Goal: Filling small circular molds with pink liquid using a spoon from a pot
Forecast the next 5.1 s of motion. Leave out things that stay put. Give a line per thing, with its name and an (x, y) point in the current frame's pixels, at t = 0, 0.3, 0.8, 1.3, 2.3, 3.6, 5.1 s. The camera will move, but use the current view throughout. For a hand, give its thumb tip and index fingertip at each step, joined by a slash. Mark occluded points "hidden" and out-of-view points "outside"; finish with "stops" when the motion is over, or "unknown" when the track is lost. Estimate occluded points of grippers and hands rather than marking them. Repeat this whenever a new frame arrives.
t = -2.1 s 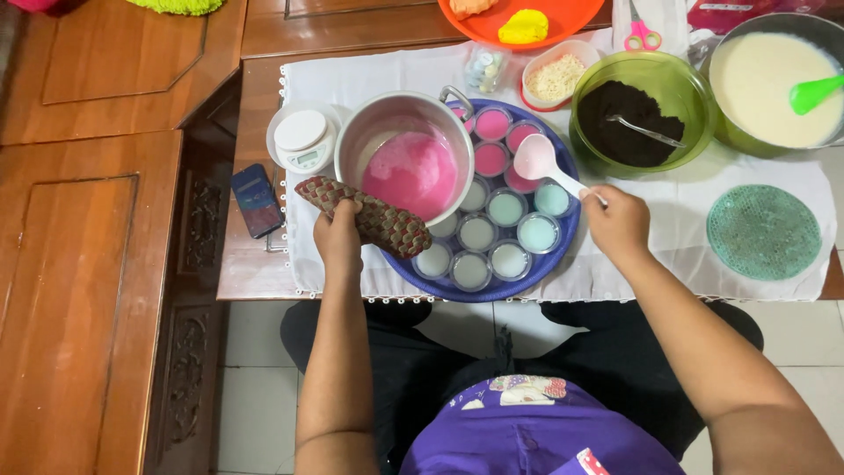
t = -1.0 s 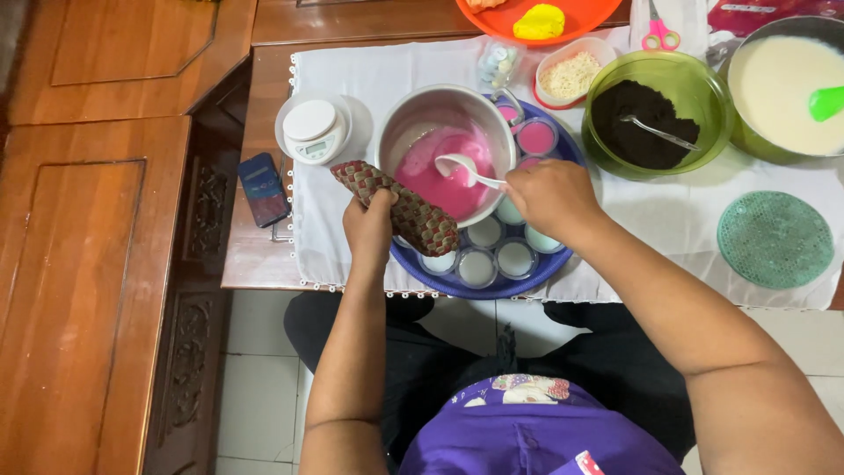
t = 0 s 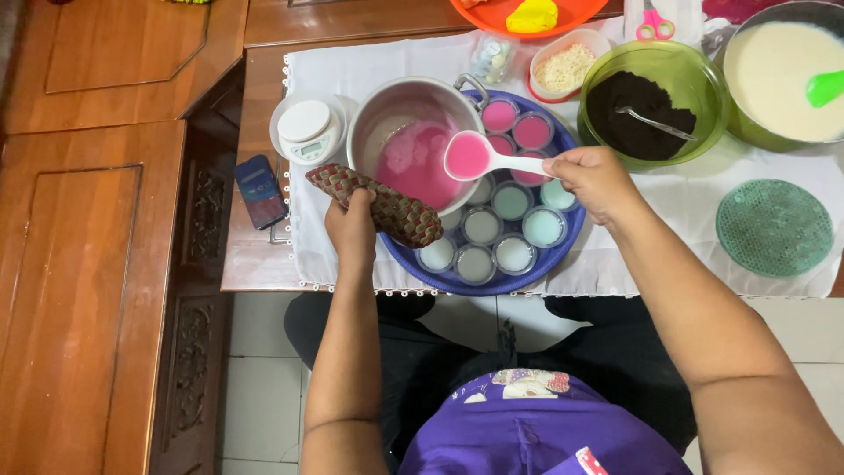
metal pot: (417, 149) (407, 143) (400, 145) (393, 148) (396, 149) (397, 152) (417, 150)
white plastic spoon: (491, 158) (523, 154) (556, 137) (556, 135) (561, 120) (526, 147) (572, 166)
brown patterned pot holder: (377, 206) (371, 203) (366, 206) (361, 210) (360, 211) (362, 213) (378, 208)
left hand: (375, 190)/(368, 195) (371, 186)/(364, 194) (362, 188)/(354, 193) (357, 191)/(349, 198) (356, 195)/(349, 201) (359, 196)/(352, 203) (379, 189)/(370, 196)
right hand: (551, 167)/(545, 169) (584, 164)/(581, 168) (593, 161)/(587, 165) (582, 161)/(579, 164) (590, 149)/(583, 156) (562, 168)/(558, 173) (609, 192)/(608, 193)

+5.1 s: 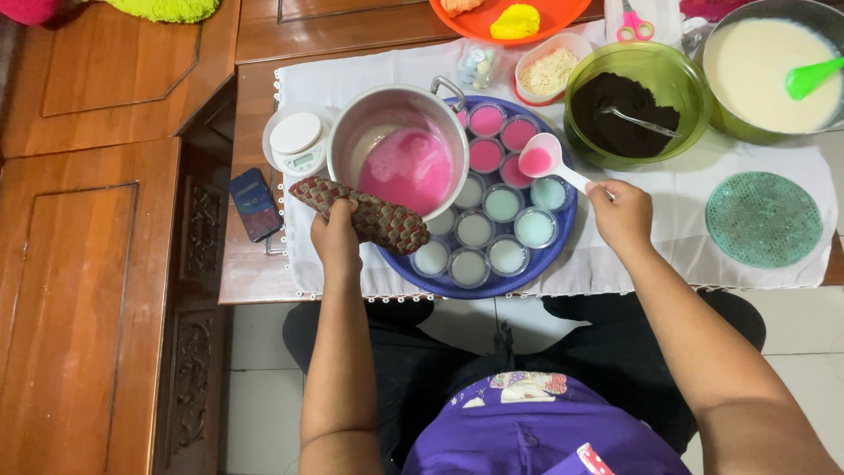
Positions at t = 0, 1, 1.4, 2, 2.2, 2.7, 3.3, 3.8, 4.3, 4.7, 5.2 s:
metal pot: (398, 156) (446, 159) (448, 161) (455, 161) (457, 163) (462, 162) (448, 156) (435, 153) (426, 148) stops
white plastic spoon: (555, 165) (586, 186) (576, 191) (484, 192) (481, 170) (483, 194) (495, 184) (517, 166) (558, 196) (568, 213) (572, 213)
brown patterned pot holder: (363, 215) (402, 212) (403, 213) (410, 213) (410, 214) (415, 213) (403, 210) (391, 208) (384, 205) stops
left hand: (362, 196)/(355, 204) (403, 194)/(394, 198) (405, 197)/(394, 199) (410, 198)/(401, 201) (414, 198)/(404, 200) (418, 198)/(409, 202) (406, 198)/(396, 202) (394, 194)/(385, 199) (384, 187)/(376, 194) stops
right hand: (592, 188)/(592, 189) (626, 218)/(628, 219) (614, 222)/(618, 224) (532, 202)/(535, 198) (519, 189)/(529, 195) (520, 204)/(525, 202) (549, 192)/(545, 195) (579, 175)/(577, 182) (612, 209)/(609, 214) (619, 230)/(616, 228) (621, 231)/(621, 228)

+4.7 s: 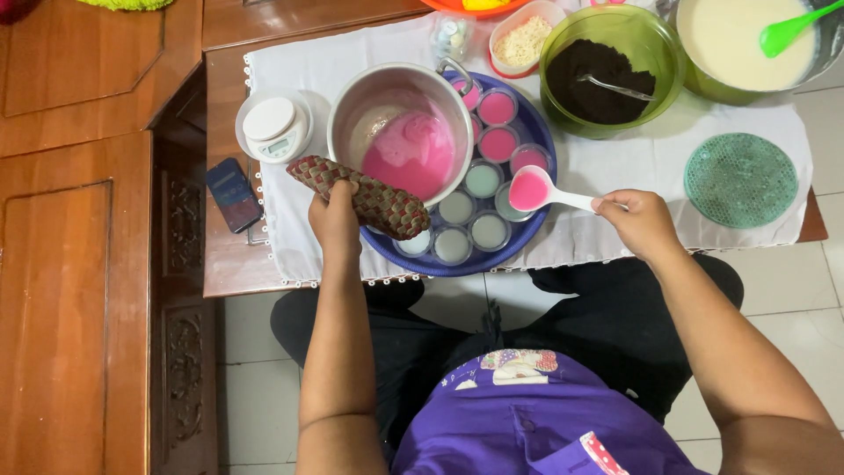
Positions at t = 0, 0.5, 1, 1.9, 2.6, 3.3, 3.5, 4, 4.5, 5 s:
metal pot: (400, 136) (399, 137) (401, 139) (400, 142) (376, 150) (369, 152) (377, 151) (394, 149) (393, 146) (374, 147)
white plastic spoon: (549, 193) (552, 192) (553, 192) (552, 189) (513, 164) (503, 139) (442, 153) (427, 172) (438, 174) (476, 155)
brown patterned pot holder: (361, 197) (361, 198) (362, 198) (361, 200) (340, 209) (335, 210) (341, 209) (353, 206) (354, 206) (341, 206)
left hand: (359, 180)/(352, 187) (358, 180)/(352, 186) (360, 182)/(353, 188) (359, 183)/(352, 189) (341, 192)/(335, 201) (336, 192)/(329, 203) (343, 193)/(337, 201) (353, 194)/(346, 203) (352, 196)/(346, 201) (340, 193)/(333, 200)
right hand: (599, 206)/(596, 204) (601, 207)/(601, 205) (604, 208)/(603, 202) (600, 207)/(600, 205) (554, 181)/(554, 180) (556, 164)/(552, 162) (499, 170)/(499, 166) (462, 180)/(473, 180) (491, 175)/(486, 179) (533, 159)/(530, 162)

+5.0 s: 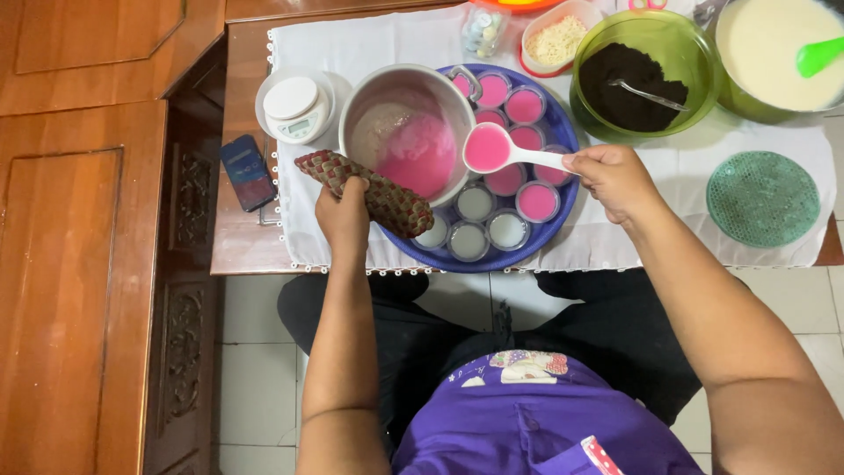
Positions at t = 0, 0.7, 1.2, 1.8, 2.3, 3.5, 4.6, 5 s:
metal pot: (407, 136) (380, 137) (381, 138) (376, 139) (372, 141) (366, 144) (385, 142) (371, 146)
white plastic spoon: (509, 152) (538, 168) (540, 169) (505, 152) (501, 150) (487, 157) (448, 158) (491, 148)
brown patterned pot holder: (368, 193) (344, 200) (345, 200) (343, 203) (340, 205) (334, 207) (348, 203) (337, 206)
left hand: (370, 180)/(359, 187) (343, 181)/(334, 192) (343, 183)/(334, 191) (339, 182)/(334, 193) (334, 185)/(330, 197) (330, 187)/(324, 198) (348, 189)/(343, 198) (334, 191)/(328, 202)
right hand: (568, 161)/(564, 164) (584, 187)/(581, 186) (588, 186)/(582, 187) (547, 169)/(546, 169) (541, 166)/(538, 165) (521, 179)/(526, 178) (506, 162)/(502, 166) (543, 157)/(542, 161)

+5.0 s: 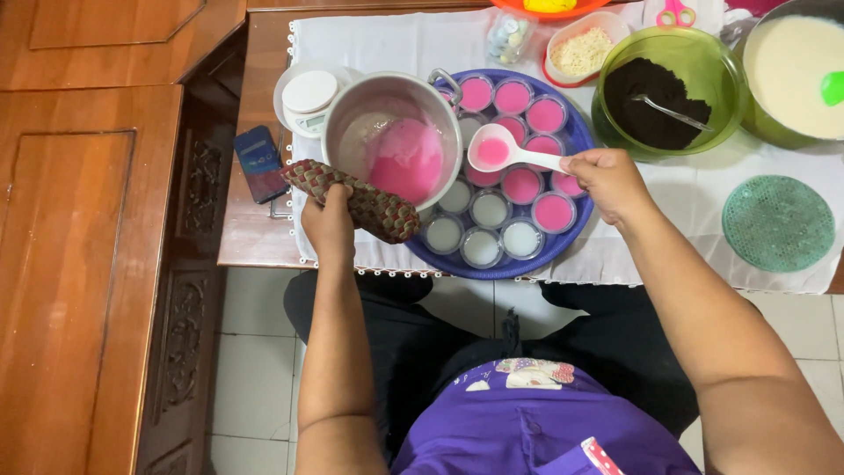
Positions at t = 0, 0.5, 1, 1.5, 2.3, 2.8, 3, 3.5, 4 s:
metal pot: (392, 142) (384, 142) (387, 144) (420, 144) (419, 141) (394, 139) (380, 139) (358, 131) (357, 133)
white plastic spoon: (512, 152) (517, 156) (518, 147) (439, 179) (452, 173) (461, 149) (472, 141) (497, 127) (497, 124)
brown patterned pot holder: (353, 201) (348, 200) (350, 203) (375, 199) (374, 198) (355, 198) (346, 200) (327, 200) (327, 202)
left hand: (352, 186)/(345, 195) (345, 183)/(338, 193) (349, 187)/(342, 197) (378, 186)/(369, 193) (374, 186)/(365, 194) (355, 184)/(345, 191) (344, 183)/(333, 191) (322, 183)/(315, 189) (320, 184)/(314, 191)
right hand: (564, 164)/(562, 168) (554, 177)/(553, 175) (567, 166)/(560, 166) (478, 182)/(484, 183) (501, 181)/(496, 186) (517, 158)/(513, 162) (527, 150)/(520, 150) (542, 143)/(536, 145) (537, 140)/(534, 141)

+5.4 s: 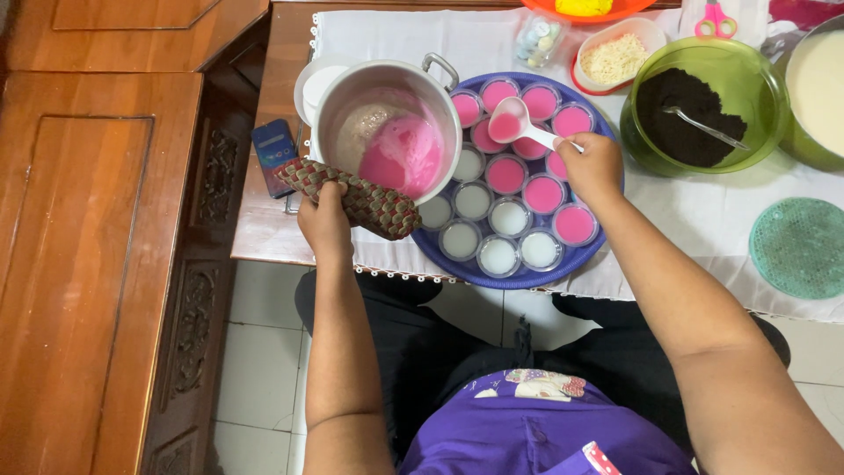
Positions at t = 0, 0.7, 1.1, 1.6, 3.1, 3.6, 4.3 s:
metal pot: (386, 133) (386, 134) (383, 134) (376, 136) (400, 133) (396, 134) (404, 138)
white plastic spoon: (524, 128) (522, 128) (499, 149) (486, 154) (434, 171) (456, 152) (452, 145)
right hand: (562, 147)/(560, 147) (562, 147)/(558, 149) (537, 165)/(536, 165) (522, 177)/(530, 180) (479, 181)/(479, 184) (506, 165)/(501, 168) (495, 167)/(499, 165)

